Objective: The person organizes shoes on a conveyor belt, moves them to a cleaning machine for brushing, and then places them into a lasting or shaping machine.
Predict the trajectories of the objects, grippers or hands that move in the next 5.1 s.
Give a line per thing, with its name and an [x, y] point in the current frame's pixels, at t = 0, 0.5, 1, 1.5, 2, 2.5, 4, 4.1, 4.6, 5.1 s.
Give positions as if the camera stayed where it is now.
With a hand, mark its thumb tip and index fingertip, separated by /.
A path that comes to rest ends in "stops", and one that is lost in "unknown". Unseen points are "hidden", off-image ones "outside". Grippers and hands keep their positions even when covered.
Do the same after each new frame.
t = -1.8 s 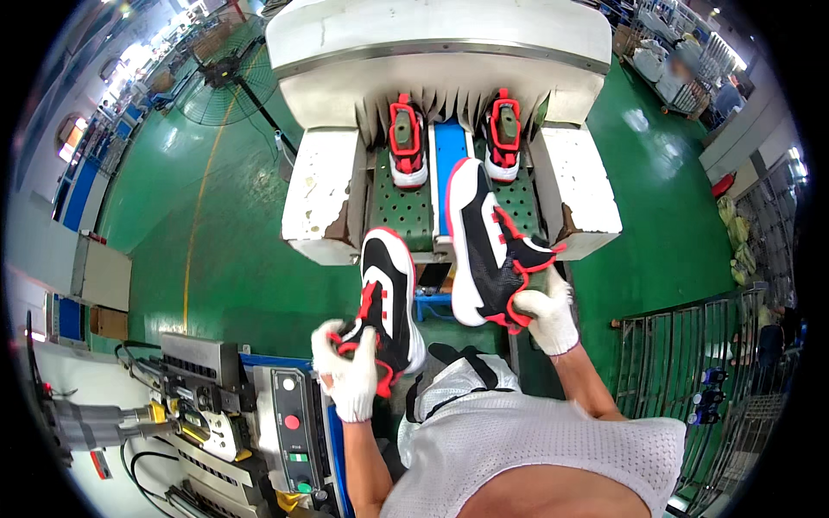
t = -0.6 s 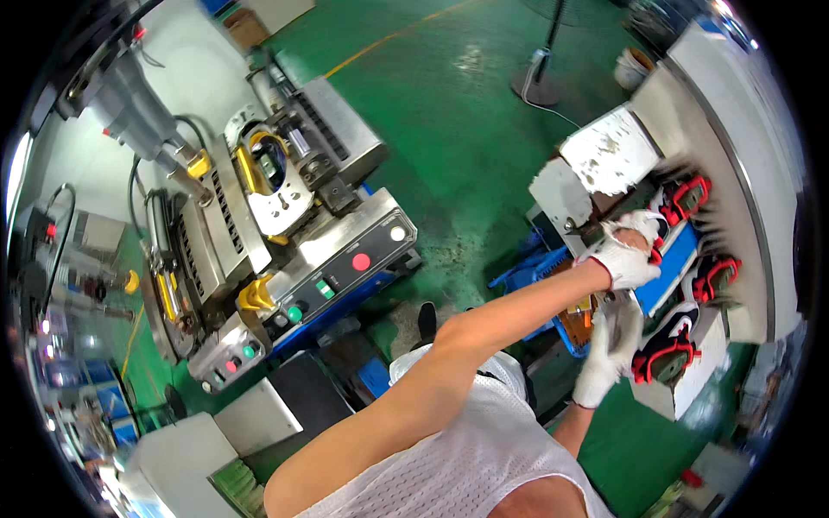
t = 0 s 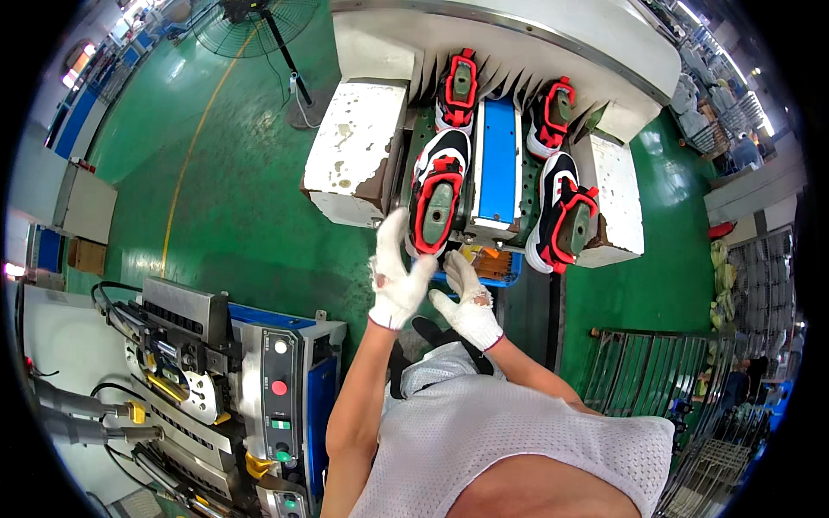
black, white and red sneaker: [438, 192] [446, 180] [442, 202] hidden hidden hidden [312, 249] [312, 249] hidden hidden
black and blue sneaker: hidden hidden hidden outside outside outside [156, 382] [146, 396] [157, 389] [160, 387]
black and blue sneaker: hidden hidden hidden hidden hidden hidden [260, 364] [235, 365] [235, 472] [430, 502]
left hand: [432, 257]/[400, 212] [462, 240]/[422, 213] [479, 217]/[435, 200] [375, 470]/[367, 472] [515, 498]/[540, 495] outside/[510, 515] [161, 368]/[161, 377] [154, 381]/[155, 392] [251, 490]/[243, 489] [438, 513]/[440, 517]
right hand: [432, 297]/[455, 253] [440, 299]/[440, 271] [450, 294]/[441, 283] [409, 304]/[406, 298] [350, 392]/[341, 381] [360, 471]/[346, 463] [287, 382]/[287, 366] [258, 380]/[255, 363] [146, 355]/[146, 343] [158, 361]/[152, 335]

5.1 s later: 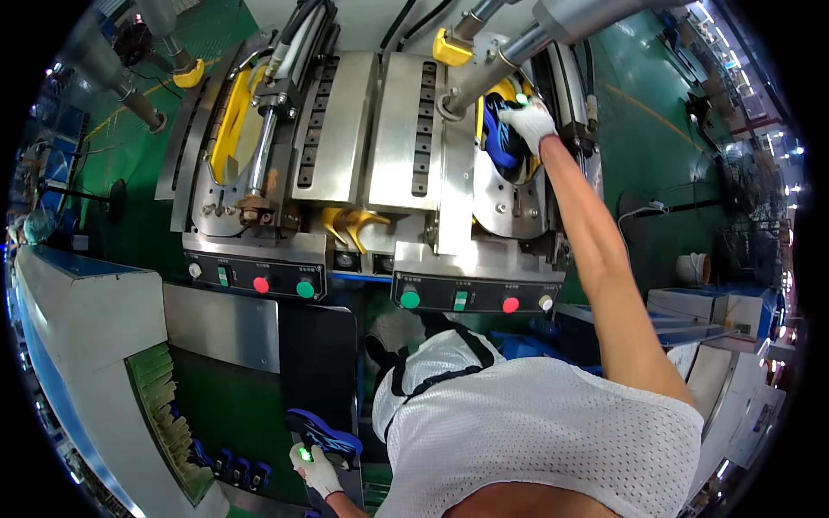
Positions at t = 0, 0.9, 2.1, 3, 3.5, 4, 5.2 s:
black and blue sneaker: [503, 132] hidden hidden [537, 97] hidden hidden hidden
black and blue sneaker: [324, 436] [322, 467] stops
black and blue sneaker: [259, 475] [259, 475] [272, 400] [357, 298] [200, 168] [265, 101] [236, 126]
left hand: [312, 447]/[299, 445] [325, 469]/[319, 472] [279, 424]/[274, 420] [276, 332]/[250, 314] [315, 374]/[297, 362] [304, 386]/[293, 384] [261, 461]/[259, 474]
right hand: [500, 115]/[520, 108] [420, 218]/[440, 170] [300, 431]/[282, 400] [383, 350]/[369, 312] [202, 158]/[209, 147] [259, 102]/[270, 99] [369, 251]/[354, 210]

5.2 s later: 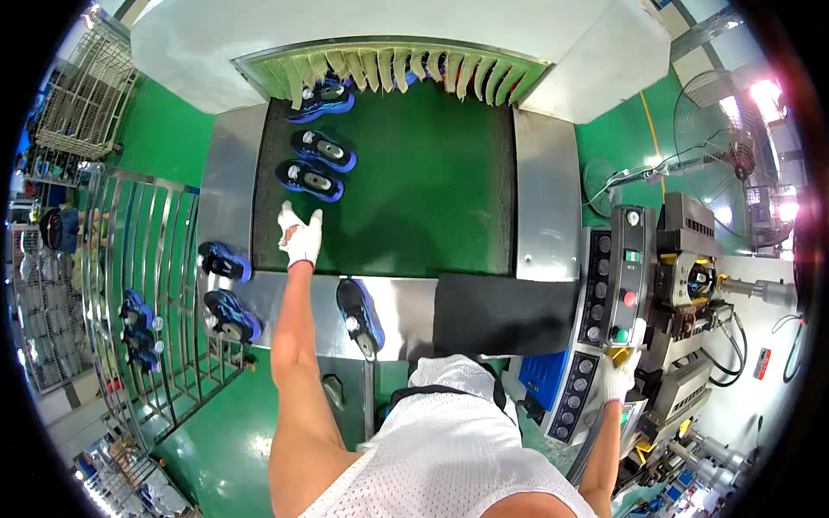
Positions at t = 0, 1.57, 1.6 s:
black and blue sneaker: [310, 180] [568, 307] [580, 315]
left hand: [317, 213]/[284, 203] [573, 359]/[591, 344] [582, 367]/[601, 353]
right hand: [608, 358]/[637, 346] [543, 350]/[564, 334] [555, 357]/[574, 341]

